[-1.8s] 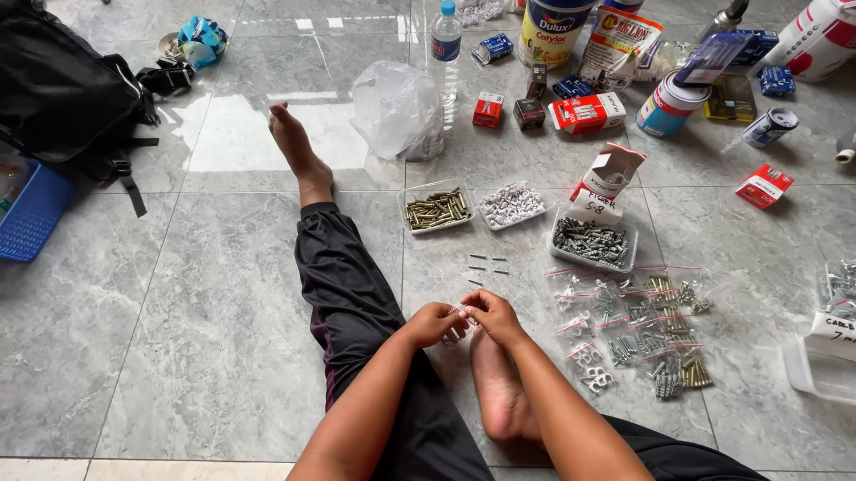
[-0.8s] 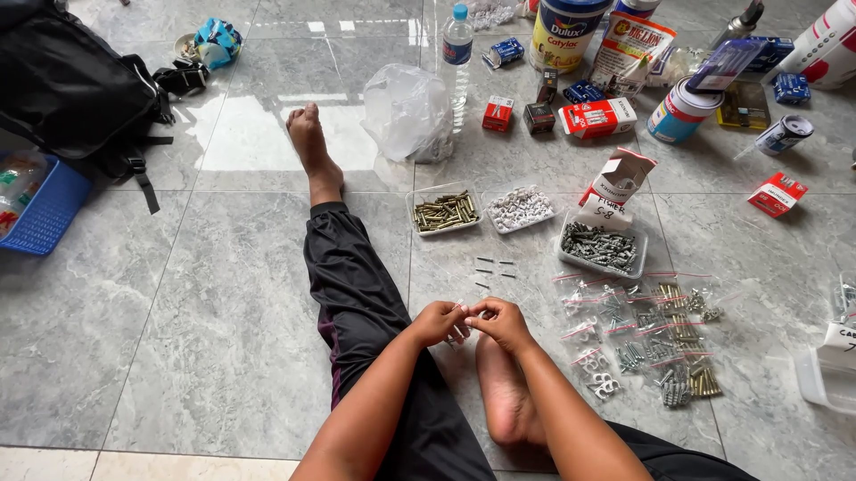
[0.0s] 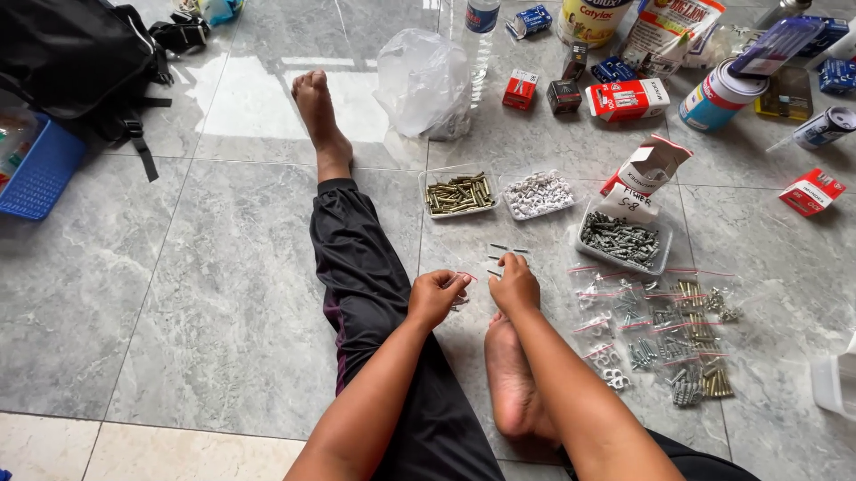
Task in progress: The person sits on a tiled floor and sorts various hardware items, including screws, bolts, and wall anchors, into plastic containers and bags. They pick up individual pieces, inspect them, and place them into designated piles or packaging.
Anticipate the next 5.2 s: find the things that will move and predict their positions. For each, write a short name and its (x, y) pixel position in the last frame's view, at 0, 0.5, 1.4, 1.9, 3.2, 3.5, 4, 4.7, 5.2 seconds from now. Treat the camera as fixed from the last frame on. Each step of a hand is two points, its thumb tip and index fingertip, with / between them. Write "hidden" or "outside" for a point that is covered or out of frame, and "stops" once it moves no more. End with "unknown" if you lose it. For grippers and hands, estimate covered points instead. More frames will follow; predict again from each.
small zip bag of nails: (461, 291) (464, 295) (471, 309) (472, 316) (471, 316) (475, 316) (472, 322) (471, 319) (472, 314)
dark nail: (494, 273) (489, 280) (482, 297) hidden hidden hidden hidden hidden hidden
left hand: (471, 280)/(469, 287) (469, 279)/(473, 288) (475, 294)/(479, 311) (483, 302)/(483, 319) (480, 308)/(478, 321) (484, 303)/(481, 326) (480, 314)/(478, 331) (480, 318)/(479, 325) (482, 307)/(481, 315)
right hand: (493, 279)/(502, 269) (492, 284)/(497, 283) (490, 299)/(489, 298) (485, 307)/(485, 305) (486, 307)/(487, 299) (489, 307)/(490, 301) (485, 315)/(483, 309) stops

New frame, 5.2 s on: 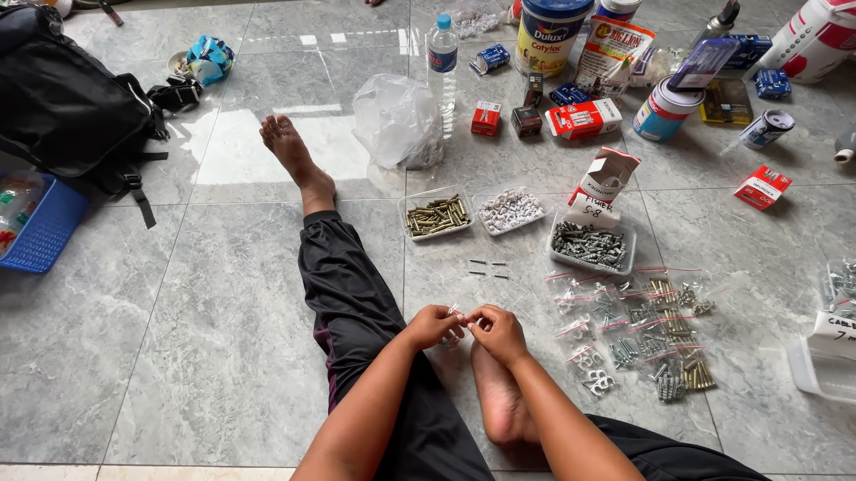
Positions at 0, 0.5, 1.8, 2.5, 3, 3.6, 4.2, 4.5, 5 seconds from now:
small zip bag of nails: (456, 326) (447, 309) (449, 313) (453, 319) (453, 316) (450, 313) (445, 307) (448, 312) (449, 317)
dark nail: (500, 277) (500, 277) (465, 287) (459, 305) hidden hidden hidden hidden hidden
left hand: (465, 319)/(466, 326) (457, 299)/(452, 297) (451, 300)/(457, 315) (459, 304)/(461, 321) (459, 300)/(462, 316) (460, 303)/(460, 303) (448, 291)/(457, 293) (452, 299)/(457, 304) (448, 306)/(456, 316)
right hand: (471, 325)/(468, 319) (475, 314)/(474, 303) (471, 291)/(468, 288) (461, 307)/(459, 301) (460, 301)/(459, 303) (470, 304)/(474, 284) (474, 310)/(475, 312) (472, 307)/(473, 311) (474, 310)/(471, 306)

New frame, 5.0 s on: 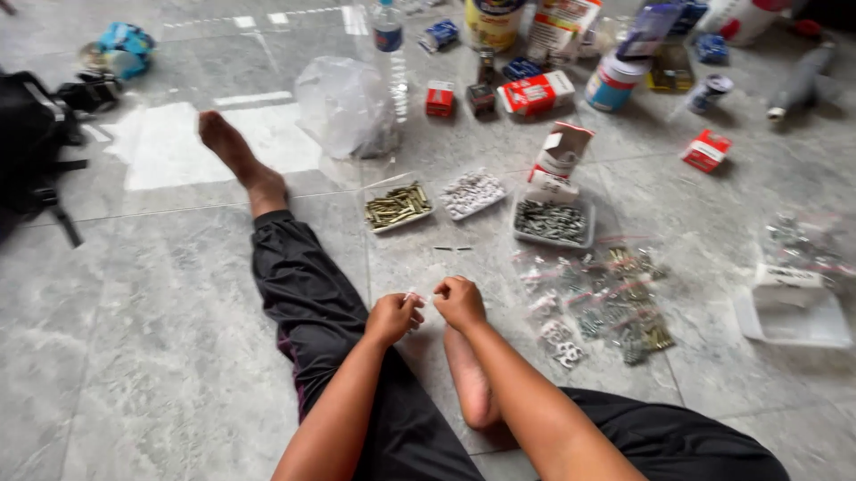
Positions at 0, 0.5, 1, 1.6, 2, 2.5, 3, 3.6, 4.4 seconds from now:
dark nail: (464, 249) (464, 249) (464, 249) (464, 249) (464, 249) (464, 249) (460, 249) (429, 289) hidden
left hand: (414, 297)/(423, 306) (425, 304)/(432, 318) (432, 307)/(435, 315) (426, 297)/(434, 312) (422, 289)/(423, 292) (414, 282)/(417, 286) (419, 281)/(431, 289) (420, 290)/(430, 302) (425, 292)/(432, 310)
right hand: (441, 297)/(437, 293) (434, 301)/(425, 290) (433, 306)/(434, 291) (430, 312)/(428, 304) (443, 293)/(449, 278) (465, 282)/(466, 269) (468, 250)/(467, 249) (436, 288)/(435, 288) (439, 290)/(437, 289)

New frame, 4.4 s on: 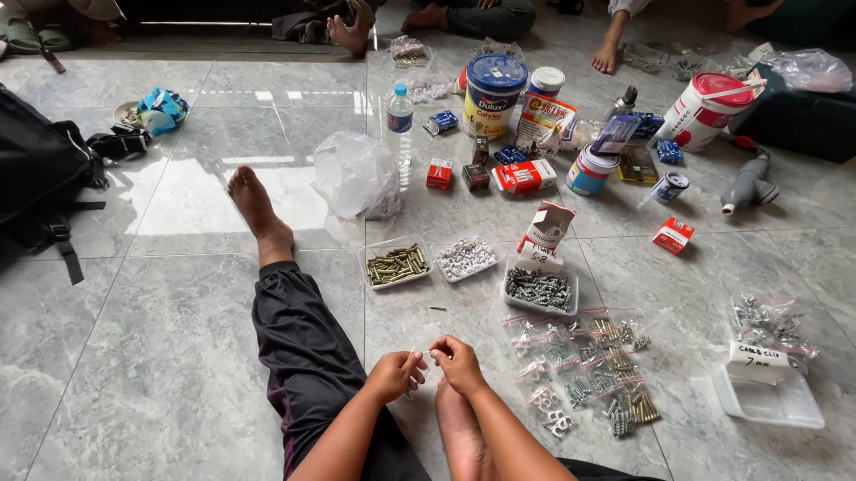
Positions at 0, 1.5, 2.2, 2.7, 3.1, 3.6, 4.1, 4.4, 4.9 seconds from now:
small zip bag of nails: (416, 373) (413, 349) (417, 361) (421, 371) (423, 371) (422, 370) (423, 363) (434, 348) (514, 332)
dark nail: (437, 309) (437, 309) (432, 341) (426, 355) hidden hidden hidden hidden hidden
left hand: (421, 352)/(425, 372) (411, 335)/(423, 331) (418, 346)/(426, 357) (423, 356)/(429, 372) (427, 355)/(434, 371) (432, 353)/(434, 369) (431, 353)/(430, 352) (432, 366)/(430, 353) (425, 353)/(423, 348)
right hand: (433, 353)/(431, 351) (440, 324)/(440, 298) (435, 341)/(434, 339) (429, 351)/(429, 348) (428, 350)/(427, 348) (429, 356)/(428, 343) (429, 355)/(433, 345) (434, 343)/(446, 321) (516, 327)/(515, 330)

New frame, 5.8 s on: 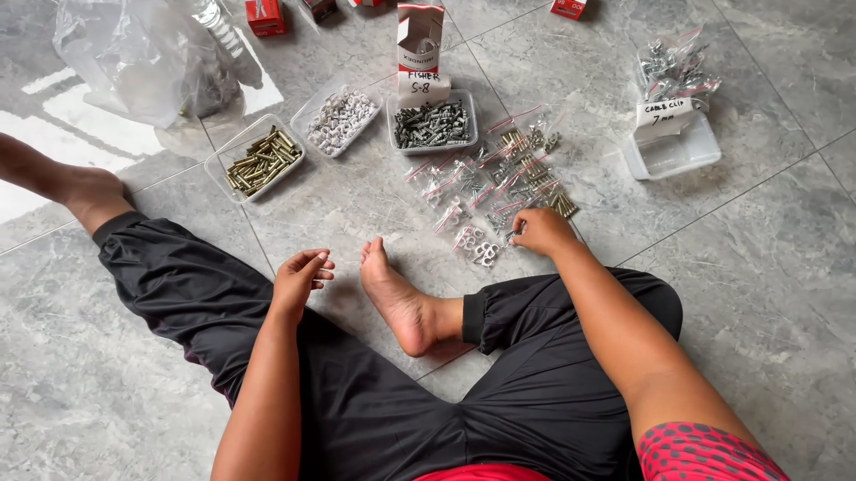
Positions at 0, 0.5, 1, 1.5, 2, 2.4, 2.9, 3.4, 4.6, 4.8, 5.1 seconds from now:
right hand: (514, 242)/(516, 232) (510, 237)/(513, 237) (500, 234)/(507, 236) (471, 260)/(448, 246) (468, 246)/(455, 213) (444, 236)/(433, 204) (450, 243)/(441, 215) (474, 265)/(463, 255) (536, 164)/(553, 140) (524, 174)/(543, 147) (523, 174)/(536, 150)

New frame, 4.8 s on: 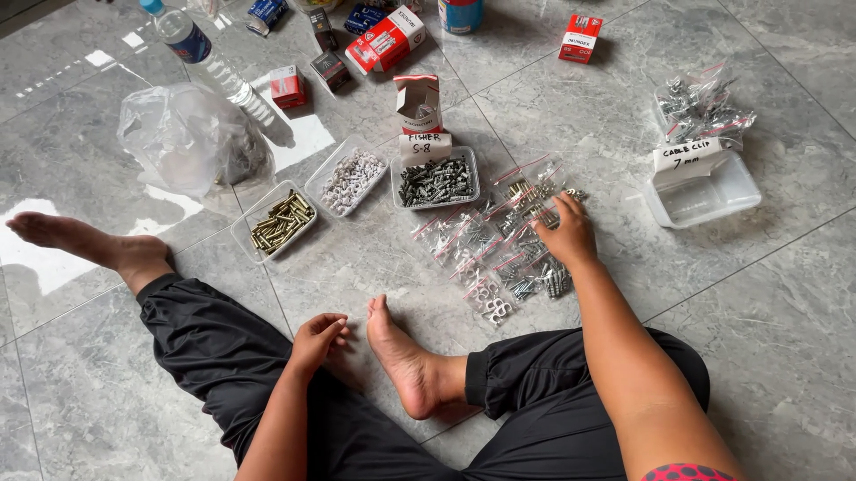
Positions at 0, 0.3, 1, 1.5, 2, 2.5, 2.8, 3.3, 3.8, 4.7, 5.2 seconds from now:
empty clear zip bag: hidden hidden hidden hidden hidden hidden (402, 112) (345, 337) (323, 349) (335, 332) (332, 334)
left hand: (344, 321)/(346, 317) (344, 321)/(346, 318) (344, 323)/(346, 321) (373, 228)/(370, 222) (425, 150)/(422, 126) (439, 144)/(425, 115) (409, 122)/(406, 108) (336, 338)/(333, 325) (319, 347)/(327, 331) (316, 343)/(320, 336) (316, 343)/(315, 329)
right hand: (532, 227)/(552, 199) (531, 227)/(545, 202) (533, 221)/(551, 195) (536, 214)/(554, 189) (539, 206)/(556, 186) (534, 205)/(550, 185) (536, 204)/(552, 186) (526, 211)/(533, 191) (318, 351)/(326, 332) (350, 318)/(355, 319) (348, 323)/(351, 319)

